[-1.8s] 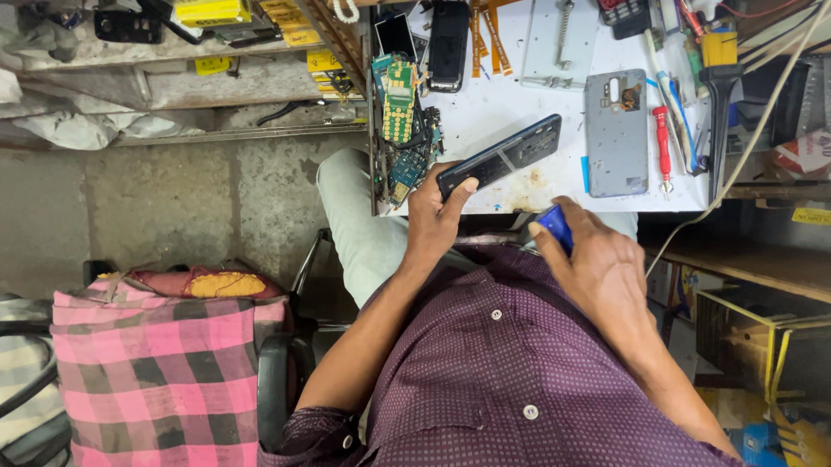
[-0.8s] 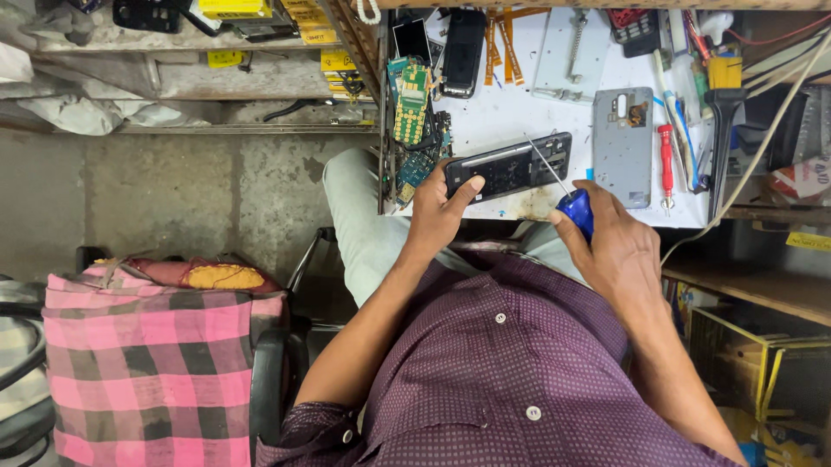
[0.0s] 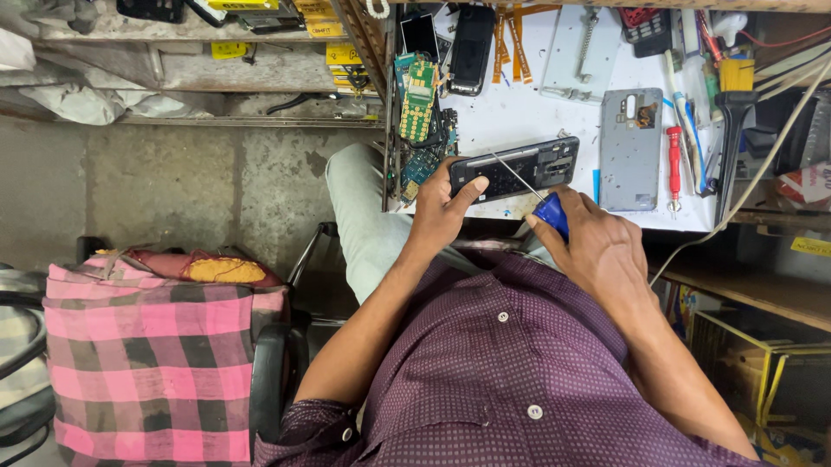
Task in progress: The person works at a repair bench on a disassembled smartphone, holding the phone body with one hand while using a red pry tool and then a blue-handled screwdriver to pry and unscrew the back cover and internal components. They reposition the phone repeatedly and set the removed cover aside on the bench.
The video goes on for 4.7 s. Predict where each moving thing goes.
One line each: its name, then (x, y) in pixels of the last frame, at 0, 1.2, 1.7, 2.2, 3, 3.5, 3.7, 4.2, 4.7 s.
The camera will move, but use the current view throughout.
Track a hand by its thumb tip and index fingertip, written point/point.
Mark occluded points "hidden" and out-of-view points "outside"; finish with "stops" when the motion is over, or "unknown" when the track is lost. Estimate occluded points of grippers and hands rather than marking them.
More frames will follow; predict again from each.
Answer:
blue-handled screwdriver tool: (558, 218) (578, 218) (570, 226) (577, 224) (599, 216) (624, 186) (623, 185) (616, 178) (604, 178)
right hand: (533, 221)/(559, 187) (549, 219)/(576, 190) (546, 222)/(573, 197) (548, 220)/(573, 199) (566, 219)/(596, 182) (592, 198)/(613, 157) (591, 197)/(611, 156) (587, 193)/(602, 149) (582, 195)/(591, 149)

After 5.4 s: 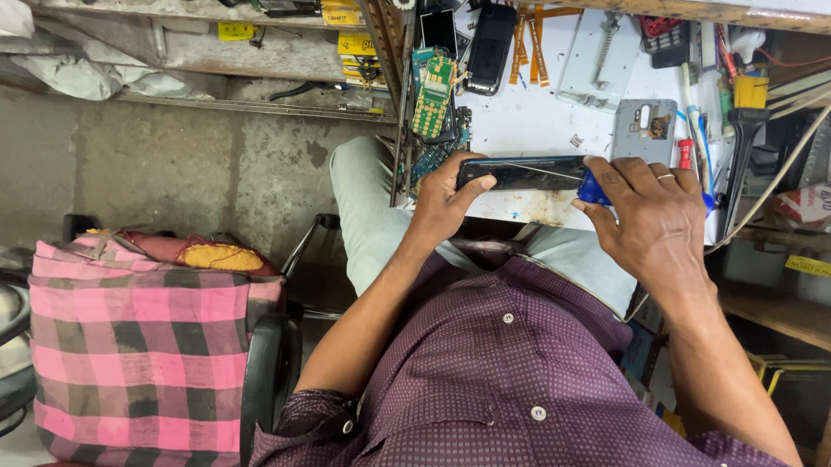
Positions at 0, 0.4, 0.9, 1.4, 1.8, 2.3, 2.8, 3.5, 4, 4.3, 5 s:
blue-handled screwdriver tool: (608, 189) (605, 189) (599, 192) (605, 198) (601, 195) (595, 196) (589, 196) (584, 196) (580, 195) (578, 193) (571, 200)
right hand: (580, 206)/(594, 160) (579, 205)/(590, 159) (575, 206)/(587, 161) (579, 210)/(594, 167) (575, 208)/(589, 166) (568, 208)/(581, 164) (563, 209)/(576, 164) (560, 210)/(571, 164) (556, 208)/(568, 164) (554, 208)/(567, 163) (547, 214)/(561, 168)

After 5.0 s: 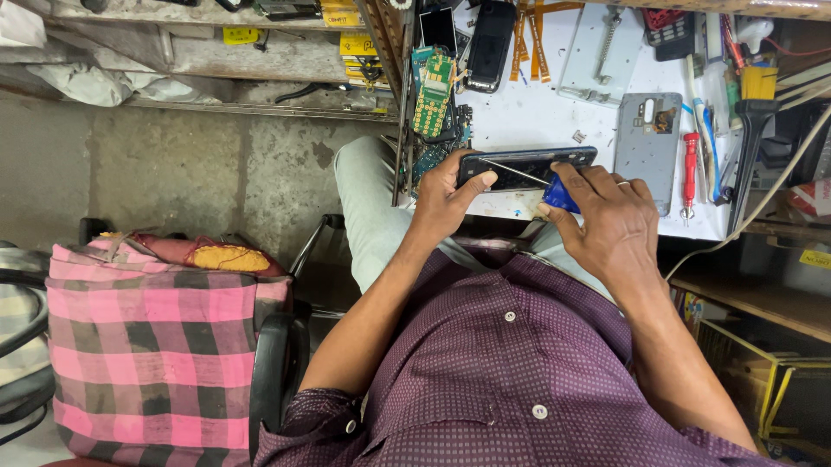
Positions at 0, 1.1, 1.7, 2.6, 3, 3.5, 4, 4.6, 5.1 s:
black smartphone body: (527, 169) (529, 166) (523, 155) stops
blue-handled screwdriver tool: (571, 197) (560, 207) (558, 224) (540, 223) (541, 224) (548, 227) (542, 227) (564, 224) (558, 222)
left hand: (493, 176)/(486, 164) (495, 174)/(489, 163) (488, 167)/(486, 150) stops
right hand: (547, 211)/(560, 165) (533, 213)/(554, 175) (539, 222)/(555, 184) (520, 223)/(534, 190) (522, 225)/(538, 191) (529, 226)/(548, 192) (524, 227)/(540, 191) (546, 220)/(566, 189) (540, 220)/(559, 188)

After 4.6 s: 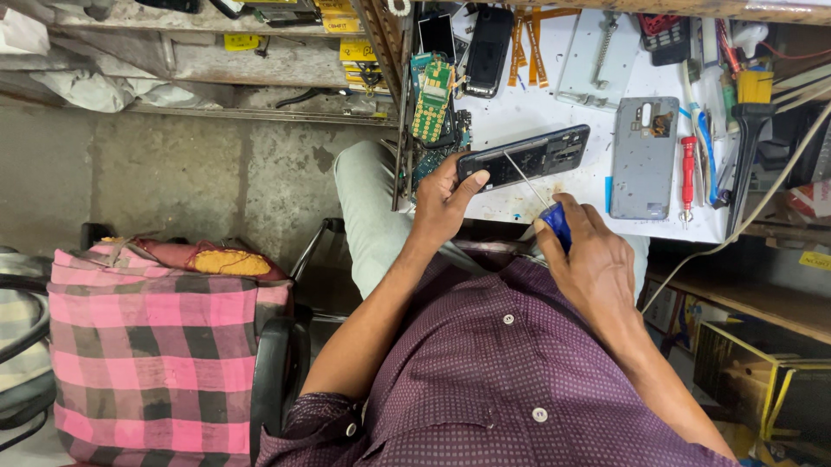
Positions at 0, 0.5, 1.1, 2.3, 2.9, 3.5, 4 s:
blue-handled screwdriver tool: (558, 228) (553, 227) (537, 227) (572, 227) (593, 222) (586, 224) (595, 225)
right hand: (540, 225)/(560, 194) (535, 224)/(554, 192) (522, 223)/(541, 191) (555, 221)/(576, 194) (578, 213)/(600, 191) stops

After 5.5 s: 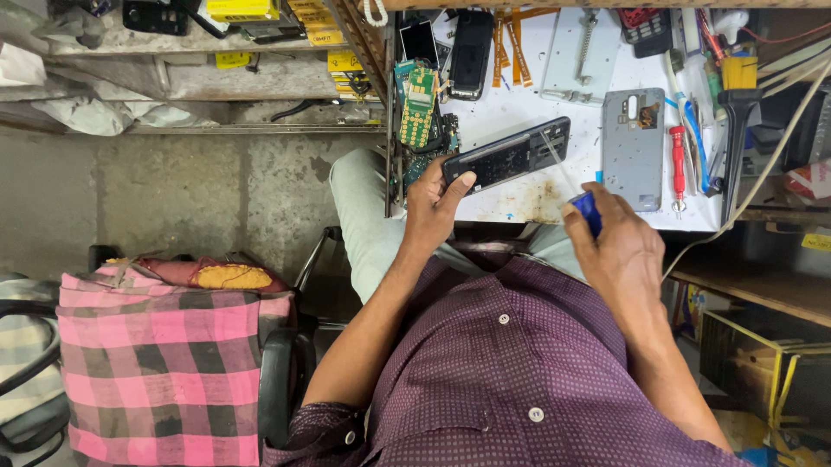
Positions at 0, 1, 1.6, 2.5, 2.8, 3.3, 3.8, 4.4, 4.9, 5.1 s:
black smartphone body: (506, 157) (506, 155) (507, 161) (515, 173) (519, 193) (515, 214) (490, 220) (493, 193) (504, 167) (502, 162)
blue-handled screwdriver tool: (590, 217) (599, 211) (605, 207) (620, 198) (617, 189) (601, 197) (582, 254) (578, 250) (591, 231) (593, 235)
left hand: (471, 176)/(469, 160) (470, 175)/(468, 158) (469, 171)/(469, 154) (471, 181)/(472, 159) (484, 212)/(494, 181) (516, 214)/(516, 187) (492, 218)/(494, 179) (497, 197)/(502, 170) (503, 201)/(500, 132) (503, 201)/(495, 124)
right hand: (570, 210)/(591, 184) (579, 205)/(602, 177) (581, 205)/(604, 172) (581, 195)/(608, 165) (580, 186)/(607, 155) (569, 191)/(590, 165) (565, 254)/(575, 219) (559, 247)/(578, 215) (572, 227)/(590, 203) (569, 234)/(594, 207)

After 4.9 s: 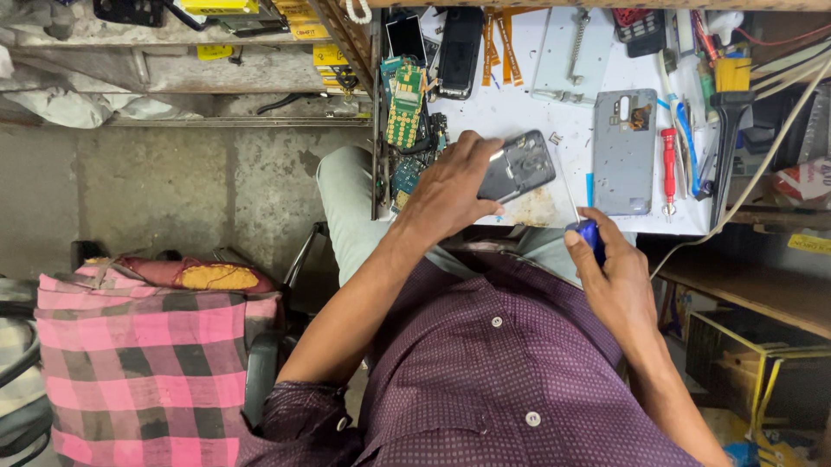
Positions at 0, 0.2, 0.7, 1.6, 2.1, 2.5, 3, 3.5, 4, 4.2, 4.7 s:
black smartphone body: (500, 175) (498, 169) (498, 163) (514, 203) (507, 174) (498, 168) (509, 176) (515, 193) (516, 196) (517, 195) (519, 190)
blue-handled screwdriver tool: (587, 240) (589, 243) (597, 235) (613, 240) (595, 249) (603, 232) (622, 193) (600, 191) (603, 195) (605, 193) (604, 186)
left hand: (499, 209)/(496, 140) (498, 208)/(491, 131) (487, 211)/(460, 145) (474, 225)/(497, 199) (481, 206)/(493, 155) (479, 205)/(483, 140) (482, 204)/(496, 154) (509, 143)/(529, 126) (488, 132)/(507, 109) (450, 121)/(459, 107) (467, 139)/(465, 116)
right hand: (568, 236)/(585, 211) (565, 243)/(590, 214) (573, 239)/(608, 202) (592, 243)/(636, 213) (581, 249)/(610, 218) (579, 238)/(608, 204) (576, 198)/(621, 174) (552, 194)/(601, 168) (556, 197)/(604, 173) (557, 195)/(605, 171) (558, 188)/(602, 166)

